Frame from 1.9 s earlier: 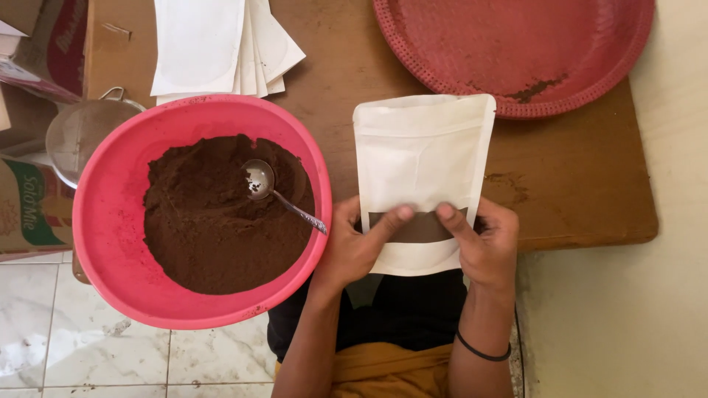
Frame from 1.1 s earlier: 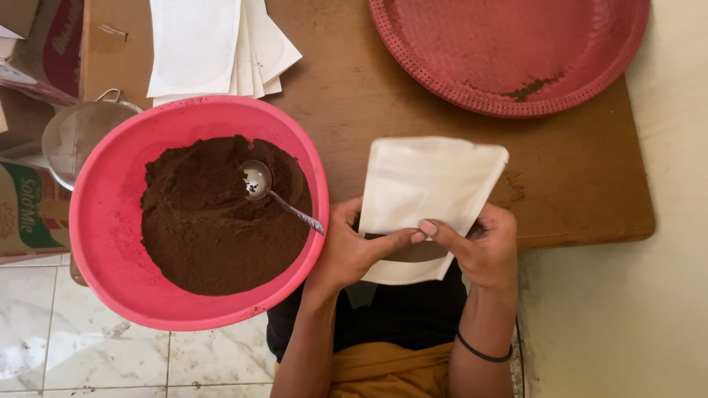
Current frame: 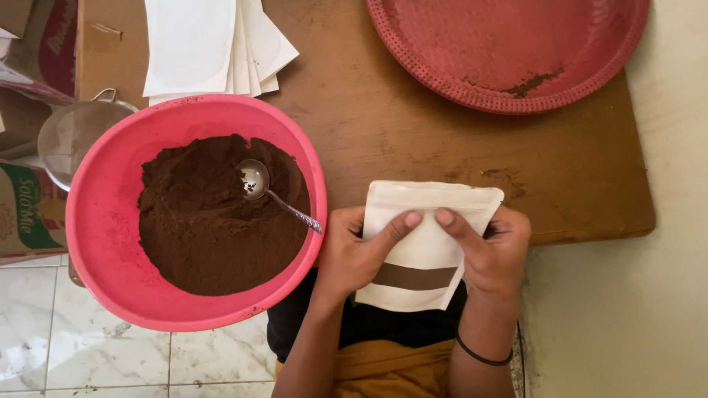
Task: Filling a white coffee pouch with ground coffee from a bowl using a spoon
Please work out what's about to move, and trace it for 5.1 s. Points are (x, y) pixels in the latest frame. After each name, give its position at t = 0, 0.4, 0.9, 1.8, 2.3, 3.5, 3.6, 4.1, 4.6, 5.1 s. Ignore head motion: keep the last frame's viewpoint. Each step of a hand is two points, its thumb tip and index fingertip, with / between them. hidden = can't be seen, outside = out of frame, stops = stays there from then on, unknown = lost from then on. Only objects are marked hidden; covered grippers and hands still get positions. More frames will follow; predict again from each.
white filled coffee pouch with window: (423, 244) (426, 253) (423, 250) (422, 246) (424, 242) (424, 236) (424, 235) (426, 231) (426, 227) (419, 242)
left hand: (426, 214)/(403, 247) (432, 224)/(419, 228) (428, 219)/(416, 220) (429, 216)/(417, 213) (429, 211)/(415, 209) (413, 199)/(399, 192) (410, 198)/(397, 193) (400, 195)/(386, 190) (379, 187)/(376, 190) (433, 211)/(415, 213)
right hand: (439, 213)/(446, 220) (438, 224)/(446, 223) (434, 221)/(442, 217) (437, 215)/(447, 209) (440, 211)/(450, 204) (452, 202)/(464, 193) (458, 203)/(468, 193) (463, 194)/(469, 186) (474, 189)/(477, 183) (426, 212)/(437, 208)

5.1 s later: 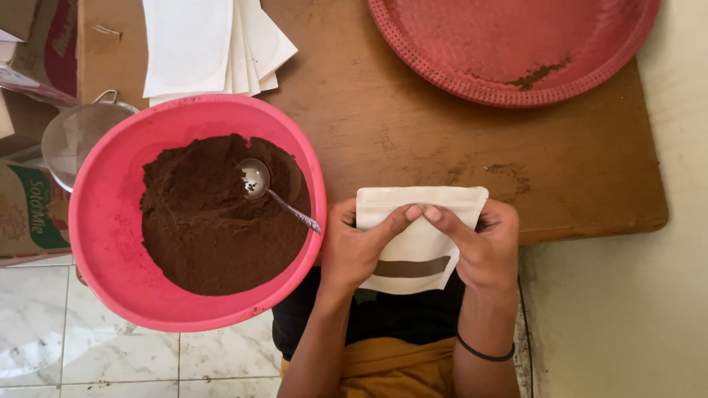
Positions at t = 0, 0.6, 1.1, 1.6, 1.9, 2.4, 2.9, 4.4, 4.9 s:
white filled coffee pouch with window: (416, 240) (417, 232) (419, 227) (426, 222) (441, 204) (422, 198) (421, 178) (433, 138) (401, 120)
left hand: (429, 209)/(411, 211) (417, 199)/(403, 197) (401, 193)/(391, 188) (390, 185)/(377, 181) (420, 206)/(406, 183) (389, 187)/(391, 206) (408, 189)/(394, 195) (379, 186)/(396, 206) (383, 180)/(393, 180)
right hand: (423, 209)/(434, 205) (436, 198)/(448, 190) (454, 190)/(462, 185) (472, 184)/(479, 184) (506, 174)/(501, 177) (454, 189)/(451, 197) (411, 195)/(427, 190) (466, 183)/(456, 191) (427, 196)/(435, 192)

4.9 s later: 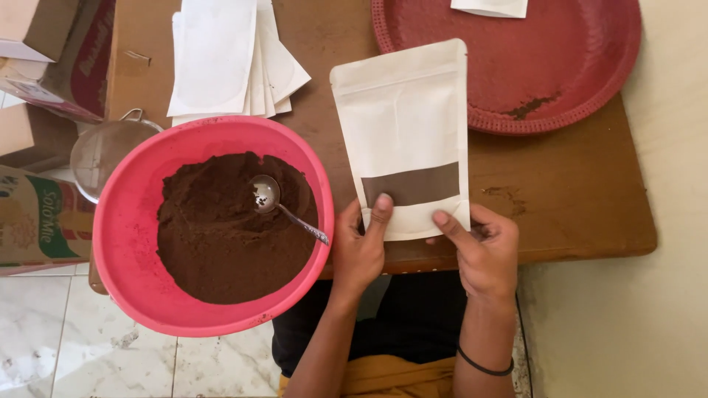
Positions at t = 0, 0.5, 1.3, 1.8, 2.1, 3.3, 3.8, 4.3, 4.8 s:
white filled coffee pouch with window: (405, 142) (421, 129) (405, 148) (419, 136) (436, 148) (433, 208) (425, 223) (428, 256) (419, 271)
left hand: (388, 196)/(397, 197) (403, 205)/(405, 205) (387, 200)/(400, 203) (381, 203)/(395, 217) (436, 230)/(413, 222) (440, 250)/(414, 238) (437, 251)/(412, 234) (444, 263)/(419, 254) (434, 240)/(415, 236)
right hand: (428, 211)/(436, 209) (447, 209)/(447, 203) (418, 229)/(466, 174) (468, 203)/(448, 204) (426, 219)/(442, 206) (429, 224)/(441, 226) (427, 231)/(443, 225) (435, 230)/(448, 240) (431, 229)/(443, 246)

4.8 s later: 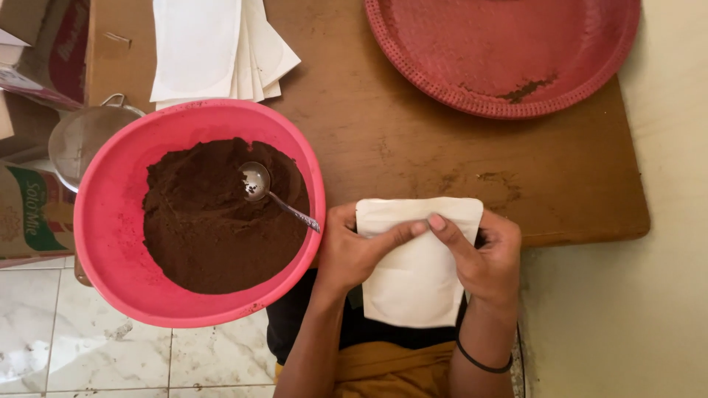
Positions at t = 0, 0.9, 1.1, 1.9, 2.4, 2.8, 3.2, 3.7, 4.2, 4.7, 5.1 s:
white filled coffee pouch with window: (416, 261) (420, 248) (422, 248) (440, 235) (428, 270) (445, 199) (511, 57) outside outside outside outside
left hand: (431, 229)/(412, 225) (416, 224)/(409, 220) (416, 224)/(407, 220) (400, 190)/(399, 198) (427, 156)/(446, 187) (418, 173)/(439, 173) (462, 100)/(472, 80) outside outside outside outside
right hand: (428, 218)/(441, 235) (439, 223)/(449, 222) (445, 222)/(454, 218) (520, 211)/(509, 223) (466, 303)/(434, 284) (483, 269)/(473, 243) (532, 154)/(543, 119) outside outside outside (485, 4)/outside

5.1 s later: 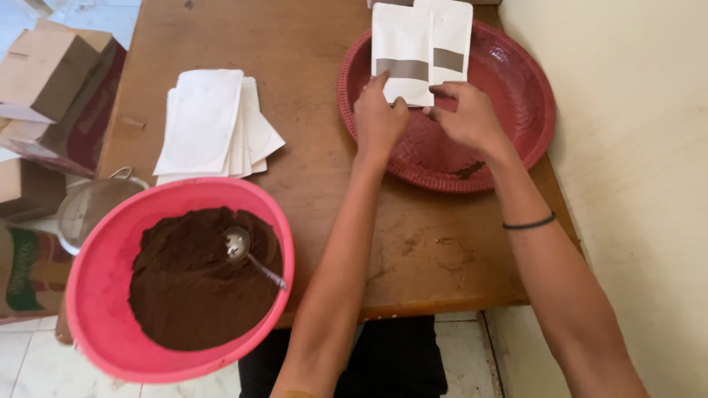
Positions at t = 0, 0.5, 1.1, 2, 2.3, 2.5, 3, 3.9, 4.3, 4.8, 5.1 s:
pink bowl of ground coffee: (180, 280) (180, 280) (200, 275) (335, 259) (379, 248) (353, 251) stops
white empty coffee pouch: (201, 121) (201, 121) (201, 121) (201, 121) (201, 121) (204, 120) (224, 120) (53, 306) outside (105, 307) (184, 257)
left hand: (396, 99)/(386, 71) (389, 200)/(389, 158) (100, 387)/(90, 370) (232, 349)/(240, 334) (204, 234)/(203, 219) (178, 156)/(151, 139) (228, 163)/(161, 134) outside outside outside (195, 321)/outside
right hand: (426, 109)/(426, 88) (382, 182)/(375, 153) (272, 247)/(282, 217) (418, 235)/(420, 209) (445, 219)/(450, 194) (379, 222)/(389, 186) (204, 308)/(203, 260) outside/(42, 284) outside (73, 357)/(110, 362) (167, 337)/(175, 342)

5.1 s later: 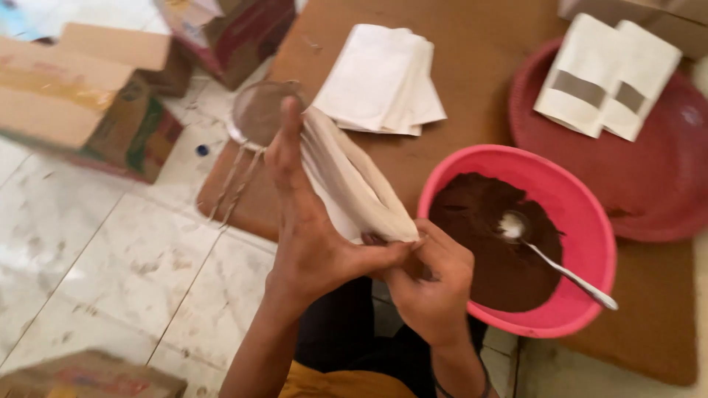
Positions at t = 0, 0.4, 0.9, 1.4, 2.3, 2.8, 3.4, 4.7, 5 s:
metal spoon: (550, 262) (550, 262) (550, 262) (550, 262) (550, 262) (549, 241) (555, 258) (582, 275) (569, 276)
white empty coffee pouch: (356, 182) (445, 190) (486, 186) (498, 189) (490, 199) (472, 198) (506, 200) (458, 223) (461, 226)
left hand: (413, 242)/(284, 118) (480, 259)/(450, 146) (384, 157)/(359, 117) (408, 171)/(399, 166) (462, 284)/(423, 127) (475, 260)/(476, 164) (478, 258)/(484, 179) (454, 287)/(474, 203) (458, 288)/(475, 208)
right hand: (379, 245)/(386, 252) (514, 243)/(508, 225) (529, 234)/(545, 213) (518, 239)/(551, 201) (503, 255)/(535, 205) (550, 256)/(553, 253) (595, 273)/(602, 268) (617, 275)/(611, 269) (600, 269)/(600, 259)

